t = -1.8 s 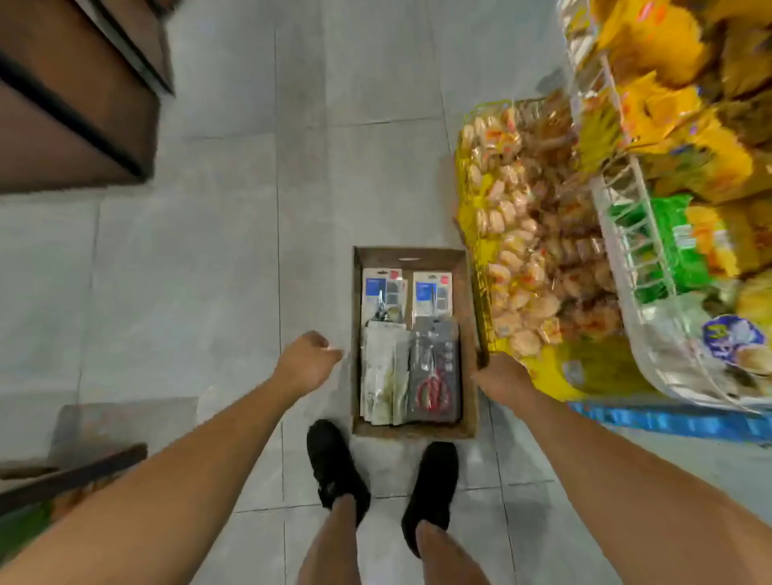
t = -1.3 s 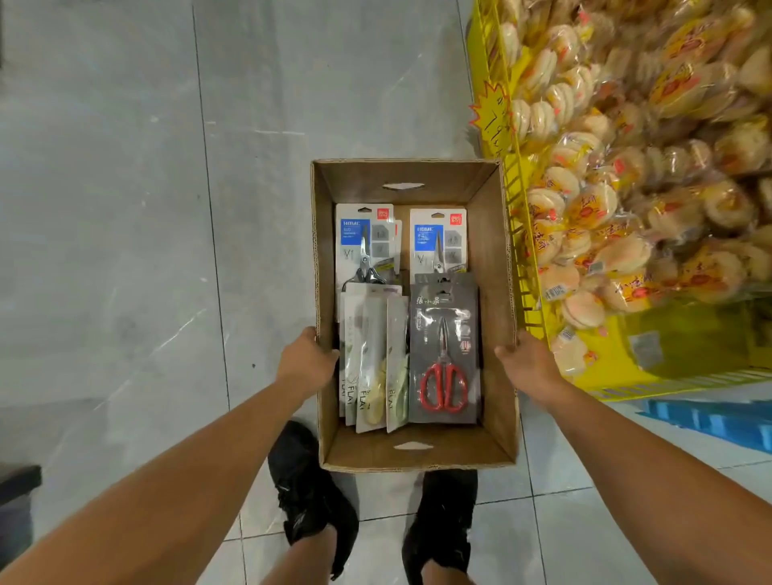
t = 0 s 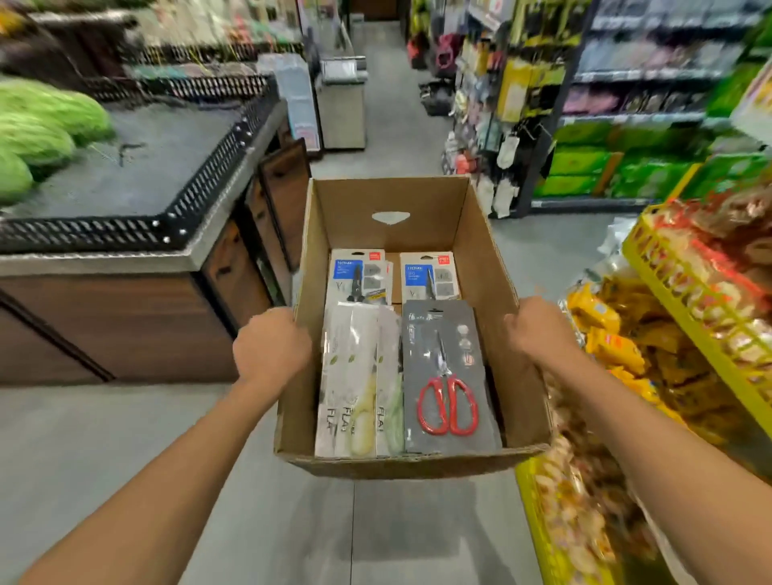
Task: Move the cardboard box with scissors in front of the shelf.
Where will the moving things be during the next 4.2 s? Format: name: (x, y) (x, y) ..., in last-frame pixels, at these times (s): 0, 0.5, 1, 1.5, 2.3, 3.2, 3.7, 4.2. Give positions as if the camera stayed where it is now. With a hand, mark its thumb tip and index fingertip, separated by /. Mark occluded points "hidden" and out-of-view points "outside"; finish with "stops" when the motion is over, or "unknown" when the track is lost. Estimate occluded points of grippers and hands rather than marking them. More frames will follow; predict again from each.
open cardboard box: (404, 328) (391, 222) (390, 129) (391, 79) (393, 48) (413, 27) (438, 27) (479, 20)
left hand: (294, 328)/(293, 339) (300, 211)/(303, 214) (333, 120)/(337, 124) (349, 72)/(350, 75) (364, 44)/(365, 46) (393, 23)/(392, 22) (423, 20)/(423, 23) (471, 12)/(468, 15)
right hand: (510, 315)/(515, 325) (476, 202)/(479, 206) (454, 121)/(453, 120) (437, 73)/(436, 74) (423, 44)/(422, 44) (434, 26)/(432, 27) (455, 24)/(455, 28) (488, 20)/(487, 21)

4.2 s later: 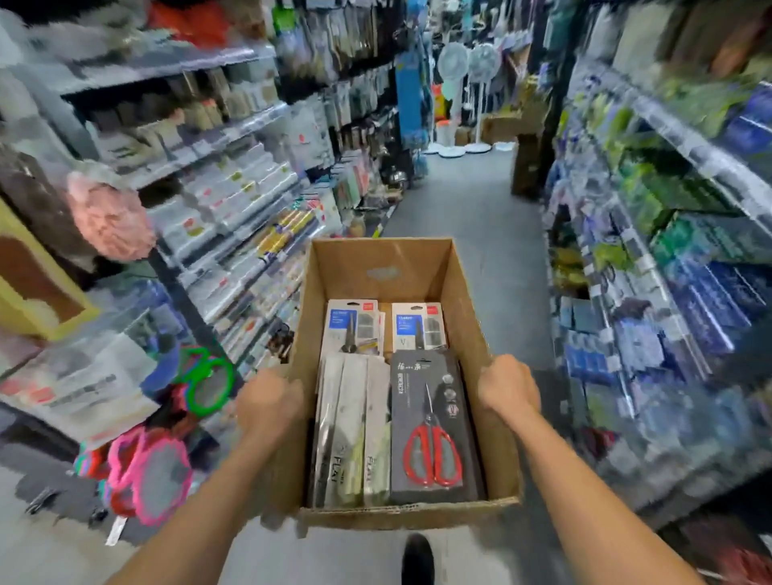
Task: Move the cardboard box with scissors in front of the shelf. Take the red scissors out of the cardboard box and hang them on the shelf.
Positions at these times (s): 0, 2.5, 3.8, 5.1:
open cardboard box: (392, 384) (411, 180) (395, 269) (396, 269)
red scissors in gray pack: (431, 426) (431, 426) (431, 426) (410, 281)
left hand: (296, 380)/(287, 392) (408, 195)/(403, 199) (404, 286)/(405, 289) (415, 283)/(415, 282)
right hand: (491, 377)/(488, 384) (423, 171)/(424, 178) (408, 258)/(410, 260) (419, 284)/(415, 276)

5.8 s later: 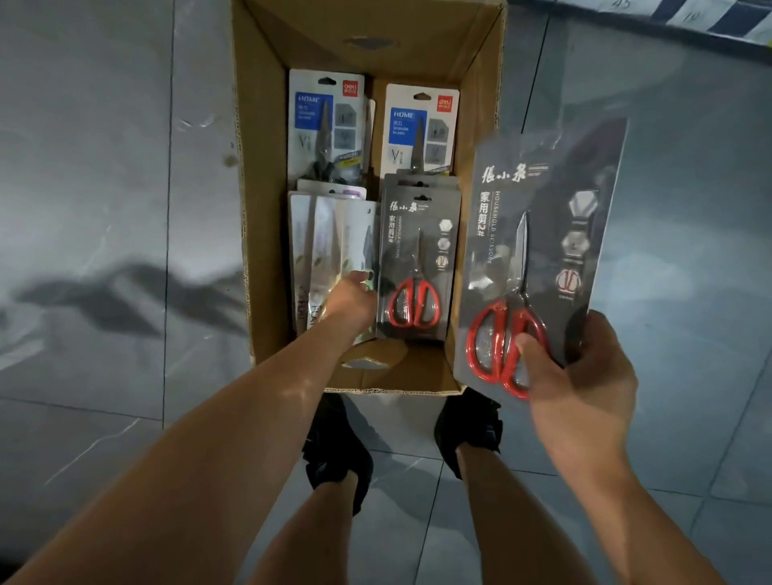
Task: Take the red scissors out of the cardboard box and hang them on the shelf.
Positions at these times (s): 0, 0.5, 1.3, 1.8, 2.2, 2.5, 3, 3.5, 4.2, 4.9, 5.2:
red scissors in gray pack: (417, 263) (423, 263) (348, 247) hidden hidden hidden hidden hidden hidden hidden hidden
left hand: (370, 292)/(370, 272) (411, 287)/(396, 274) (257, 295)/(281, 308) unknown
right hand: (524, 337)/(537, 320) (515, 337)/(529, 310) outside unknown

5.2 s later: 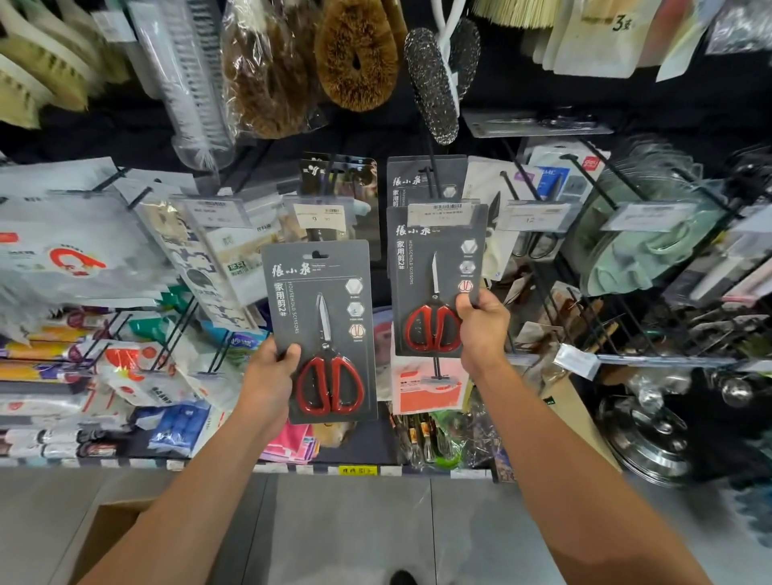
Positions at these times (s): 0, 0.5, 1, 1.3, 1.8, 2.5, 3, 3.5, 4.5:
red scissors in gray pack: (435, 280) (430, 282) (429, 250) (429, 234) (426, 228) hidden hidden hidden hidden
red scissors in gray pack: (322, 332) (323, 331) (326, 334) (329, 336) (376, 331) (429, 292) (424, 279) (424, 256) (424, 233)
left hand: (295, 346)/(306, 331) (296, 344)/(307, 329) (298, 349)/(309, 334) (301, 350)/(311, 336) (348, 343)/(356, 335) (398, 305)/(407, 291) (394, 290)/(402, 279) (396, 267)/(401, 264) (336, 441)/(335, 437)
right hand: (456, 298)/(451, 300) (452, 297)/(446, 296) (453, 263)/(453, 268) (453, 243)/(445, 250) (465, 278)/(461, 284) (482, 384)/(489, 379) (488, 400)/(492, 399) (486, 397)/(490, 393) (416, 433)/(416, 430)

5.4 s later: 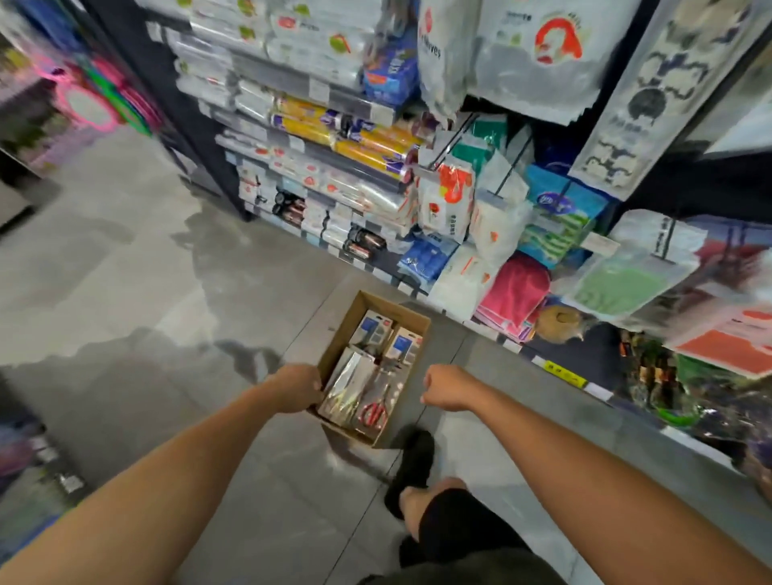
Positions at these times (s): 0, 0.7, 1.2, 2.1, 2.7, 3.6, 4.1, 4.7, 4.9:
red scissors in gray pack: (378, 402) (378, 402) (378, 402) (365, 377) (344, 367) (331, 344) (330, 258) (369, 260) (421, 302)
red scissors in gray pack: hidden hidden hidden (385, 388) (381, 390) (371, 367) (377, 293) (464, 358) (563, 466)
left hand: (320, 392)/(315, 392) (329, 364)/(331, 362) (356, 386)/(364, 384) (359, 379)/(358, 375) (335, 371)/(336, 363) (317, 339)/(320, 342) (300, 250)/(306, 248) (340, 240)/(333, 246) (386, 288)/(391, 268)
right hand: (424, 394)/(435, 397) (367, 382)/(369, 380) (362, 401)/(368, 403) (371, 415)/(379, 414) (369, 405)/(385, 403) (375, 376)/(378, 373) (379, 308)/(380, 302) (483, 379)/(476, 378) (604, 502)/(601, 480)

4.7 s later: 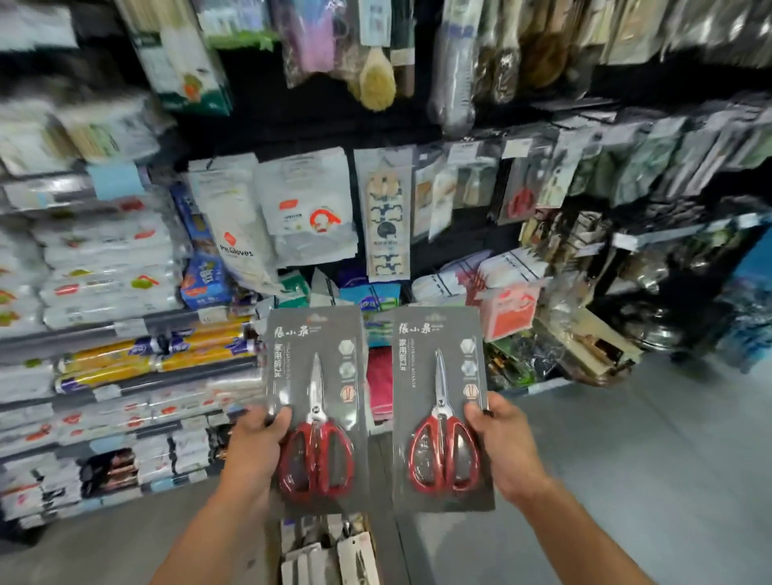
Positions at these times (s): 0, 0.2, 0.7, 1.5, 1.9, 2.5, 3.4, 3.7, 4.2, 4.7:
red scissors in gray pack: (316, 410) (388, 408) (458, 358) (515, 268) (530, 235) (530, 237) (532, 233) (532, 235) (548, 228) (556, 202)
red scissors in gray pack: (442, 408) (723, 441) outside (714, 192) (713, 122) (699, 108) (657, 109) (639, 113) stops
left hand: (293, 407)/(292, 415) (361, 408)/(348, 396) (429, 367)/(433, 351) (492, 266)/(495, 260) (505, 244)/(510, 237) (508, 245)/(506, 240) (509, 242)/(511, 234) (508, 244)/(511, 236) (530, 235)/(531, 228) (539, 209)/(545, 198)
right hand: (462, 409)/(458, 412) (563, 404)/(553, 394) (637, 369)/(631, 366) (615, 260)/(612, 259) (597, 203)/(598, 201) (579, 184)/(575, 193) (555, 179)/(561, 181) (552, 171)/(545, 177) (575, 234)/(578, 239) (599, 272)/(596, 270)

